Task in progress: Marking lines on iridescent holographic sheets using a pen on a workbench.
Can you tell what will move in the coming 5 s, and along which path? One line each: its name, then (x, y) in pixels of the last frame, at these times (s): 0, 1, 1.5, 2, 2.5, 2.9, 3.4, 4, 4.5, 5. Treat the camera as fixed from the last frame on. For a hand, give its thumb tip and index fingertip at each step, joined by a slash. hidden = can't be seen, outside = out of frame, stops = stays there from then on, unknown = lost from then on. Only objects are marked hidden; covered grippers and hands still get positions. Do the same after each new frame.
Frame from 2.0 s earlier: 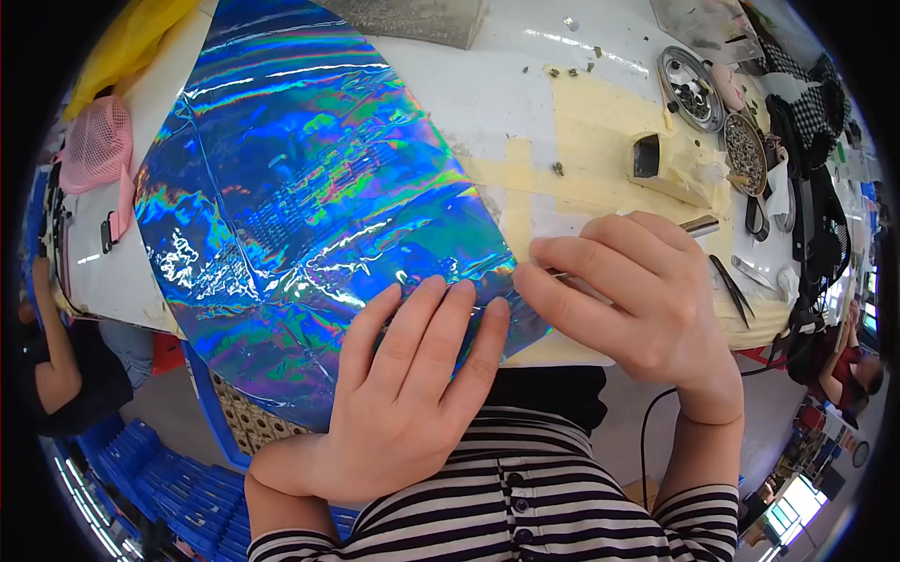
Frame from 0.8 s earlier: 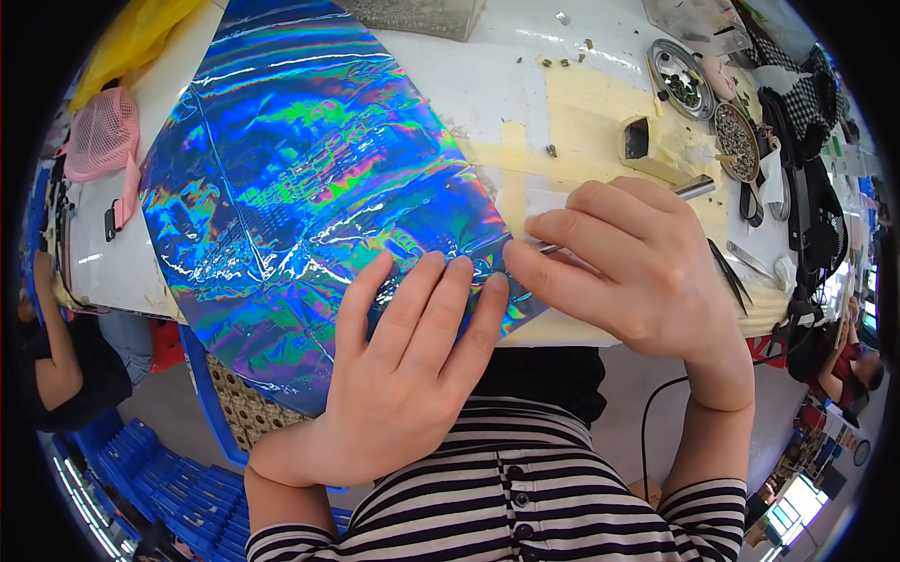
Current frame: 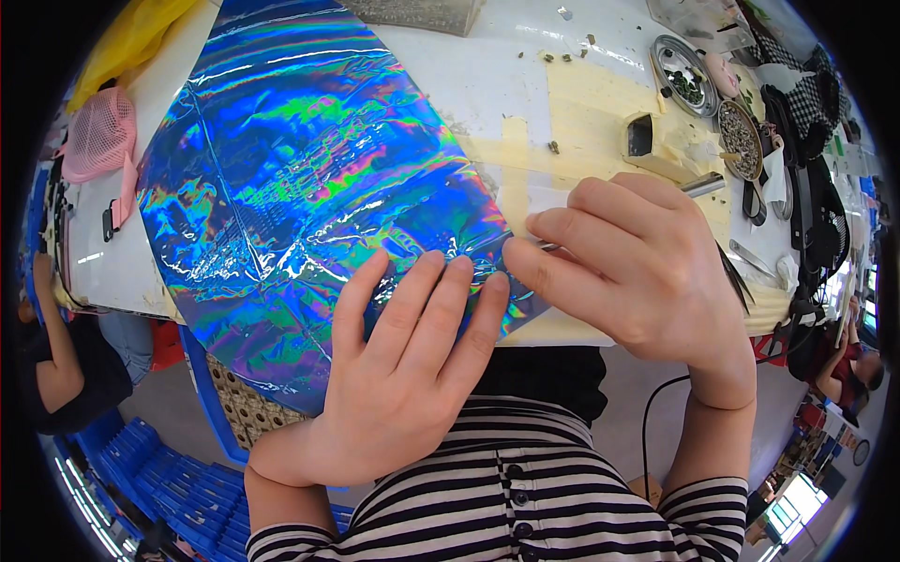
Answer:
slim silver metal blade tool: (636, 215) (610, 310) (612, 313) stops
left hand: (461, 351)/(483, 287) (474, 354)/(491, 295) (485, 347)/(493, 292) stops
right hand: (556, 285)/(533, 249) (570, 318)/(560, 267) (557, 315)/(548, 266) (566, 312)/(546, 268) (568, 313)/(547, 266) (566, 309)/(546, 265) (562, 308)/(545, 266) (566, 312)/(546, 268) (561, 312)/(547, 266) (551, 316)/(547, 264)

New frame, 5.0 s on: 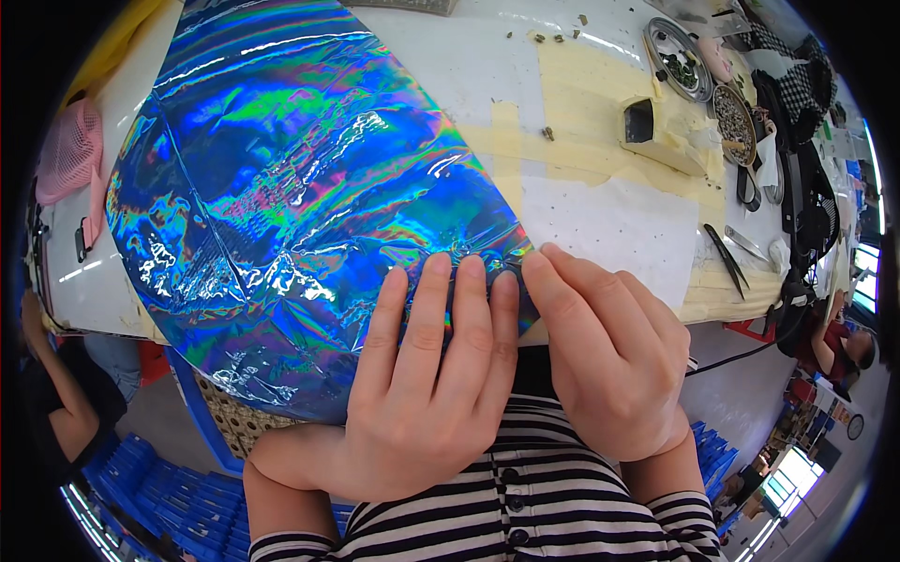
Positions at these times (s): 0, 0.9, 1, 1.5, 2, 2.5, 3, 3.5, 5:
slim silver metal blade tool: (610, 315) (622, 276) (639, 252) (645, 239) (645, 235) (645, 232) (648, 227) (648, 224) (614, 307)
right hand: (549, 313)/(544, 259) (568, 301)/(550, 261) (574, 287)/(541, 254) (569, 275)/(541, 252) (569, 272)/(543, 255) (570, 271)/(545, 254) (571, 280)/(547, 255) (575, 275)/(552, 248) (554, 308)/(541, 256)

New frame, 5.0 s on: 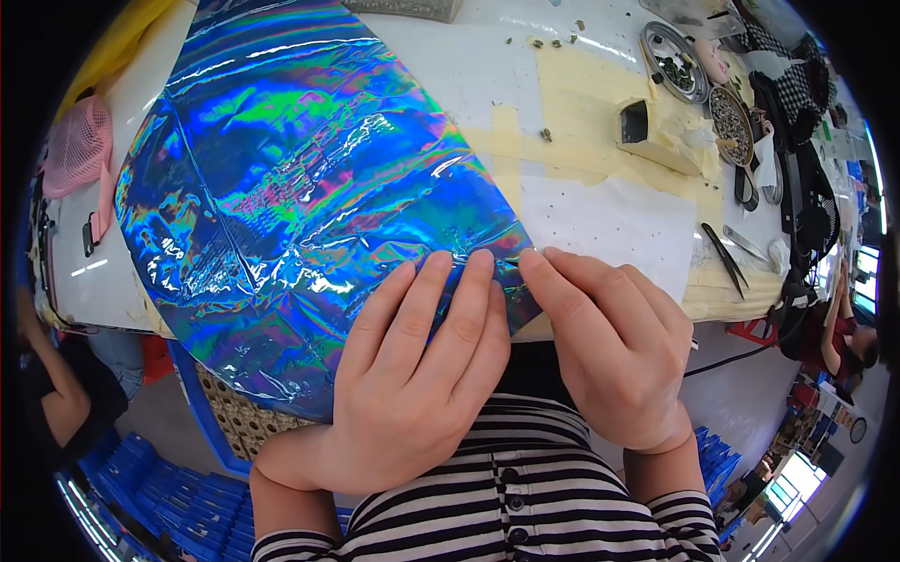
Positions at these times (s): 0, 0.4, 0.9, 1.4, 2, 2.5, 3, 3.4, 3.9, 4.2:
slim silver metal blade tool: (612, 302) (610, 303) (612, 305) (609, 305) (626, 298) (715, 319) (767, 320) (788, 290) (765, 259) (760, 261)
left hand: (458, 351)/(483, 289) (460, 348)/(484, 289) (475, 345)/(478, 300) unknown
right hand: (553, 304)/(540, 253) (552, 304)/(539, 253) (551, 303)/(538, 257) (554, 303)/(539, 262) (589, 303)/(569, 258) (691, 265)/(693, 245) (740, 271)/(743, 251) (777, 253)/(778, 238) (764, 244)/(764, 232) (736, 259)/(741, 252)

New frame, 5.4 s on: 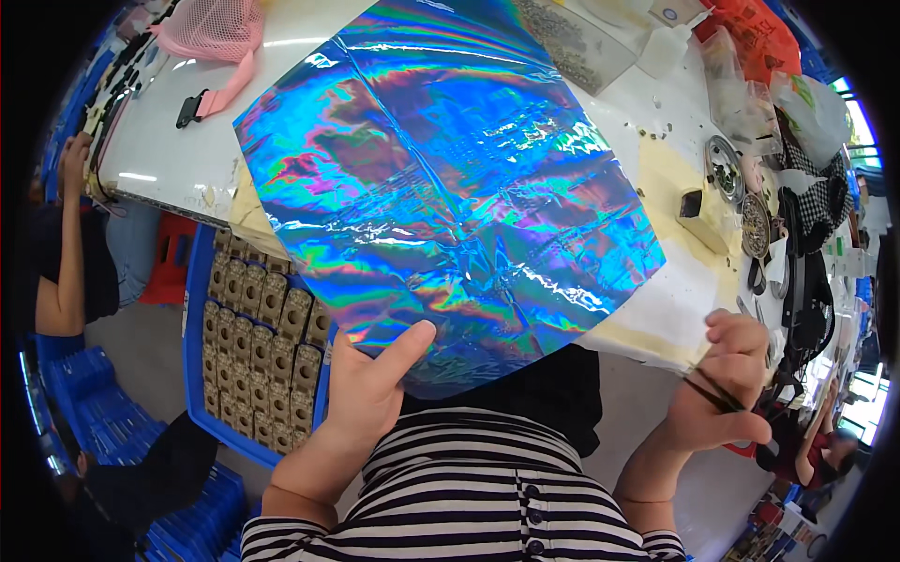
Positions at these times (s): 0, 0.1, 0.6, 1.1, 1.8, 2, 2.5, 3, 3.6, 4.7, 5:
blue iridescent holographic sheet: (447, 197) (449, 195) (448, 194) (451, 198) (452, 197) (452, 199) (455, 211) (449, 189) (449, 174) (447, 182) (445, 183)
black tweezers: (724, 399) (703, 411) (533, 408) (535, 410) (541, 400) (541, 400) (664, 375) (675, 366) (660, 349) (673, 324) (672, 326)
left hand: (422, 330)/(414, 279) (427, 332)/(420, 279) (451, 341)/(443, 292) (456, 338)/(444, 300) (453, 337)/(437, 295) (451, 339)/(435, 291) (405, 342)/(389, 283) (418, 391)/(388, 338) (580, 382)/(577, 309) (585, 361)/(576, 312) (584, 358)/(573, 310)
right hand: (766, 439)/(706, 365) (717, 446)/(653, 374) (468, 430)/(492, 371) (468, 420)/(494, 369) (474, 403)/(496, 360) (475, 404)/(498, 360) (603, 390)/(638, 330) (608, 339)/(636, 305) (601, 327)/(620, 292) (608, 323)/(627, 286) (608, 320)/(624, 290)

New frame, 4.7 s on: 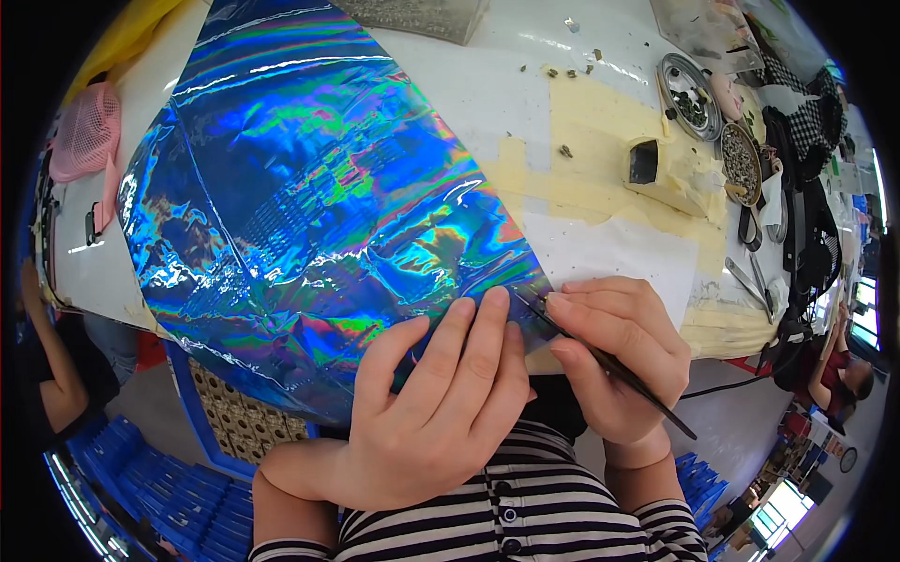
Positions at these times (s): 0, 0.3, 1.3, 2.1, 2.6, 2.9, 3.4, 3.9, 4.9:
blue iridescent holographic sheet: (321, 214) (320, 215) (320, 215) (323, 213) (333, 217) (329, 215) (319, 226) (304, 257) (319, 260)
black tweezers: (613, 365) (613, 366) (617, 370) (662, 359) (687, 334) (708, 356) (594, 468) (520, 406) (539, 397)
left hand: (524, 386)/(498, 336) (522, 382)/(495, 333) (518, 383)/(498, 334) (513, 385)/(496, 332) (553, 411)/(524, 349) (562, 411)/(556, 374) (427, 397)/(438, 378) (416, 424)/(426, 407) (482, 461)/(494, 416)
right hand: (542, 343)/(554, 303) (542, 339)/(551, 307) (546, 336)/(550, 307) (599, 325)/(609, 296) (633, 298)/(647, 271) (662, 335)/(682, 296) (574, 511)/(562, 436) (455, 393)/(442, 381) (488, 381)/(469, 389)

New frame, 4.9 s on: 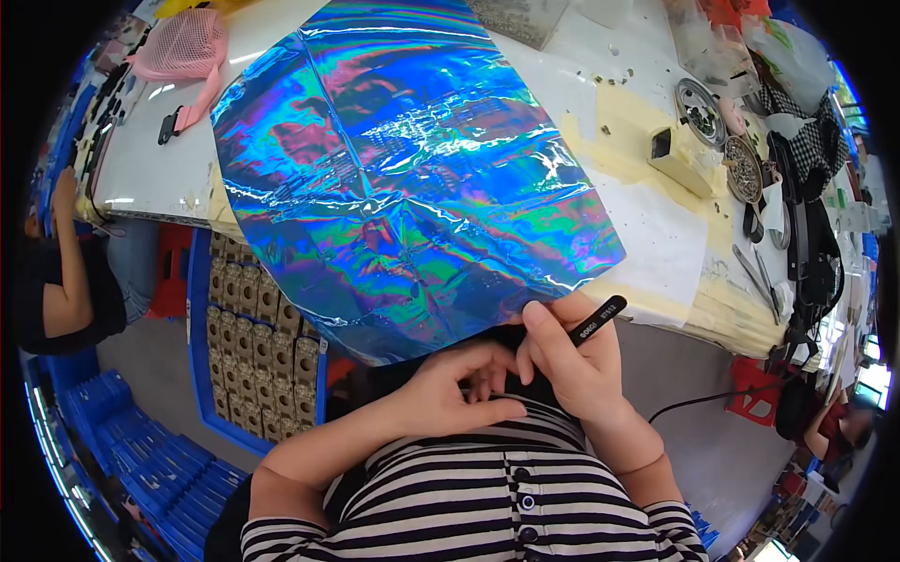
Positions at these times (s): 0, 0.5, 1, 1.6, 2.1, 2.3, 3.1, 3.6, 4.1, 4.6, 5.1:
black tweezers: (577, 334) (650, 357) (574, 351) (580, 340) (582, 339) (583, 340) (583, 336) (584, 337) (573, 344) (578, 352) (578, 352)
left hand: (508, 418)/(525, 372) (452, 326)/(450, 277) (462, 311)/(456, 274) (452, 306)/(453, 263) (450, 307)/(449, 263) (445, 308)/(450, 266) (451, 304)/(437, 259) (449, 307)/(429, 251) (453, 306)/(441, 259) (455, 308)/(443, 255) (446, 304)/(436, 256)
right hand: (533, 313)/(513, 324) (727, 408)/(615, 331) (509, 344)/(531, 328) (522, 326)/(540, 315) (523, 323)/(541, 312) (524, 325)/(540, 313) (525, 323)/(541, 311) (526, 321)/(539, 310) (521, 316)/(536, 304) (516, 331)/(521, 303) (515, 329)/(516, 302)

